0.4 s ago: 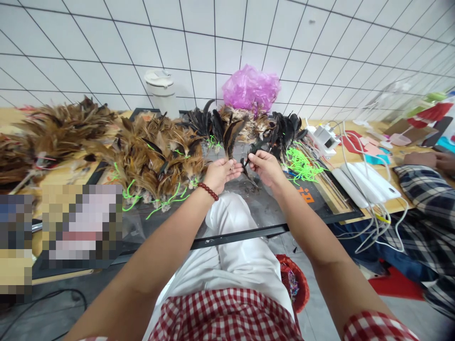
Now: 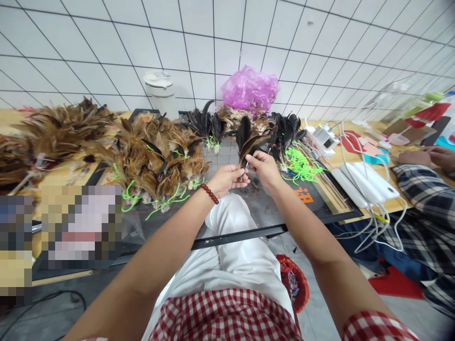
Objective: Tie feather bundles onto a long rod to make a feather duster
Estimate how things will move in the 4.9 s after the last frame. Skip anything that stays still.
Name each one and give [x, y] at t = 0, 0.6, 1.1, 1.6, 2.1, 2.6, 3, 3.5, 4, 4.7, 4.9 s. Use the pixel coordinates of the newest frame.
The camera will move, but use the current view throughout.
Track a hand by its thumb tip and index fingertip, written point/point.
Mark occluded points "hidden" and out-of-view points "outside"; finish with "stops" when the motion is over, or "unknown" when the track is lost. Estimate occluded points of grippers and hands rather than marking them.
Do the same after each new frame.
dark feather bundle: [247, 142] [219, 135] [225, 137] [249, 143] [229, 135] [231, 133] [224, 133] [237, 145] [230, 140] [255, 145] [251, 147]
single black feather: hidden hidden hidden hidden [262, 155] [252, 159] [263, 147] hidden hidden hidden hidden
left hand: [246, 169]/[247, 171] [232, 159]/[232, 160] [237, 162]/[235, 165] [244, 169]/[244, 173] [234, 159]/[232, 162] [233, 161]/[230, 165] [229, 158]/[230, 161] [237, 163]/[238, 167] [236, 159]/[236, 163] [247, 171]/[245, 176] [243, 168]/[243, 172]
right hand: [246, 156]/[251, 160] [239, 170]/[243, 163] [247, 160]/[255, 164] [248, 160]/[250, 162] [270, 160]/[269, 161] [264, 161]/[268, 162] [260, 154]/[264, 158] [238, 163]/[241, 164] [234, 173]/[241, 149] [239, 164]/[242, 170] [243, 161]/[246, 165]

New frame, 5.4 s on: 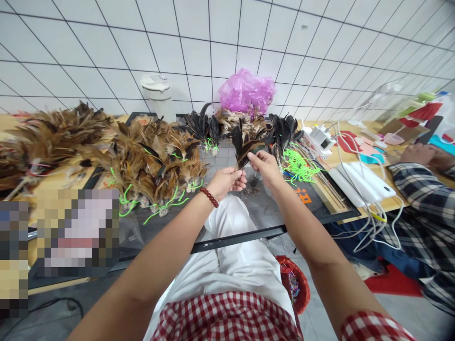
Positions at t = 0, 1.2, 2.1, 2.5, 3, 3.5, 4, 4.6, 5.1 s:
dark feather bundle: [242, 148] [259, 150] [232, 145] [228, 141] [210, 136] [235, 144] [228, 140] [218, 138] [213, 137]
single black feather: hidden hidden hidden hidden [258, 160] [257, 146] hidden hidden hidden
single black feather: hidden hidden hidden hidden hidden hidden [257, 171] [254, 156] [249, 152]
left hand: [242, 172]/[244, 174] [246, 176]/[246, 181] [234, 165]/[235, 168] [232, 164]/[235, 166] [220, 159]/[222, 162] [235, 166]/[236, 169] [235, 163]/[235, 168] [228, 161]/[229, 166] [223, 161]/[226, 164]
right hand: [248, 154]/[254, 164] [242, 165]/[246, 174] [234, 176]/[238, 154] [232, 175]/[235, 156] [265, 165]/[266, 166] [245, 160]/[250, 160] [253, 158]/[257, 161] [257, 164]/[255, 168] [255, 169]/[256, 171]

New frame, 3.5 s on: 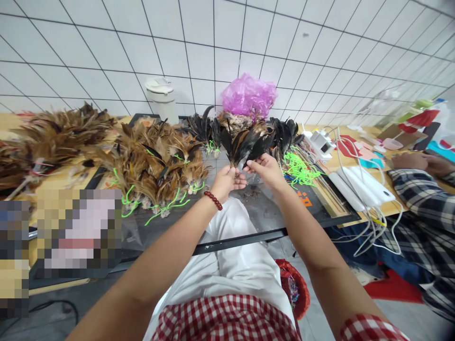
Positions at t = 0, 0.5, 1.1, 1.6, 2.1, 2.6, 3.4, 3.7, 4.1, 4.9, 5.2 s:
dark feather bundle: [237, 147] [231, 143] [221, 140] [215, 140] [244, 148] [205, 133] [212, 138] [214, 137] [227, 142] [229, 143] [243, 145]
single black feather: hidden [258, 173] [256, 159] [251, 155] [253, 149] hidden hidden hidden hidden hidden hidden
left hand: [236, 168]/[238, 172] [237, 166]/[236, 171] [230, 163]/[231, 168] [225, 163]/[228, 166] [240, 170]/[242, 175] [213, 154]/[216, 159] [219, 159]/[222, 165] [221, 160]/[224, 165] [231, 166]/[233, 170] [234, 165]/[234, 169] [239, 169]/[238, 174]
right hand: [247, 163]/[251, 163] [254, 161]/[258, 164] [259, 166]/[256, 171] [257, 171]/[257, 174] [242, 165]/[246, 168] [239, 179]/[238, 179] [265, 158]/[265, 157] [267, 149]/[266, 149] [251, 155]/[259, 159] [240, 164]/[243, 170] unknown

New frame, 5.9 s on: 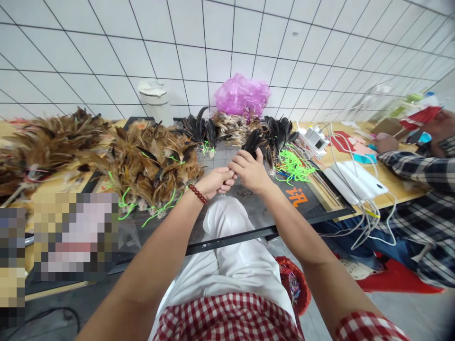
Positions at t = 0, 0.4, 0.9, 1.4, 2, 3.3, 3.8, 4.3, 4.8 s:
dark feather bundle: [253, 150] [238, 166] [223, 181] [220, 198] [227, 198] [228, 199] [224, 205] [219, 197] [216, 202]
neon green cord: hidden hidden hidden hidden hidden [240, 161] [242, 173] [230, 167] [235, 169]
left hand: [239, 169]/[236, 177] [240, 165]/[239, 158] [215, 151]/[218, 159] [239, 167]/[237, 175] [236, 166]/[234, 174] [240, 167]/[238, 176] [252, 173]/[245, 183] [231, 169]/[225, 164] [239, 181]/[240, 178]
right hand: [234, 170]/[228, 167] [240, 164]/[237, 163] [231, 166]/[229, 170] [239, 165]/[228, 159] [256, 161]/[252, 160] [238, 156]/[241, 157] [236, 168]/[240, 168] [235, 170]/[241, 172] [238, 167]/[242, 169]

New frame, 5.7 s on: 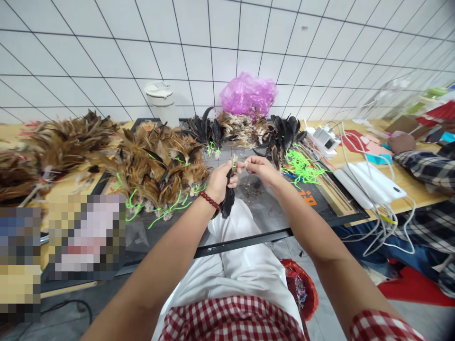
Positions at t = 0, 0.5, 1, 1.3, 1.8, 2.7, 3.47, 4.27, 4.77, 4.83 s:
dark feather bundle: [228, 194] [227, 196] [234, 182] [235, 172] [238, 167] [247, 169] hidden [243, 186] [231, 192] [231, 193]
neon green cord: [234, 167] [234, 163] [235, 158] [248, 164] [250, 176] [243, 184] hidden [243, 175] [269, 179] [269, 179]
left hand: [235, 158]/[240, 166] [237, 161]/[236, 169] [239, 162]/[238, 159] [244, 171]/[247, 167] [247, 172]/[250, 171] [241, 179]/[239, 168] [241, 164]/[243, 162] [242, 162]/[243, 163] [226, 156]/[226, 164] [226, 157]/[226, 164]
right hand: [242, 164]/[247, 168] [237, 165]/[241, 167] [247, 151]/[251, 157] [249, 158]/[253, 160] [248, 174]/[252, 168] [254, 186]/[241, 174] unknown

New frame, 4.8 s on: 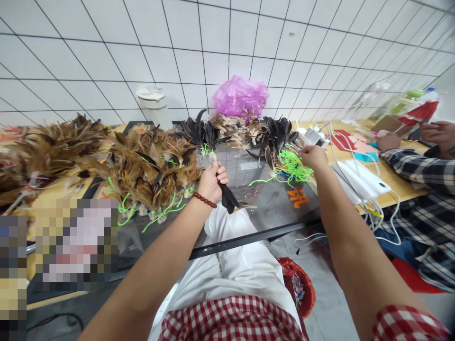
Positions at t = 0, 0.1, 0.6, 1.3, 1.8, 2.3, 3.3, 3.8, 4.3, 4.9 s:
dark feather bundle: [226, 193] [226, 194] [226, 195] [226, 196] [225, 196] [225, 197] [224, 204] [225, 206] [223, 204] [216, 212]
translucent white tie strip: hidden hidden [304, 138] [301, 149] [313, 141] [271, 178] [251, 178] [249, 185] [249, 181] [244, 178]
left hand: [220, 158]/[220, 166] [220, 159]/[220, 166] [222, 162]/[222, 167] [222, 163]/[222, 168] [222, 164]/[223, 168] [223, 164]/[223, 169] [243, 171]/[241, 179] [243, 172]/[241, 179] [239, 169]/[237, 177] [246, 180]/[239, 187]
right hand: [300, 156]/[298, 155] [300, 157]/[298, 155] [304, 139]/[307, 135] [305, 153]/[305, 154] [318, 138]/[318, 138] [276, 171]/[272, 171] [248, 159]/[239, 156] [240, 169]/[232, 164] [244, 166]/[239, 158] [248, 174]/[250, 177]

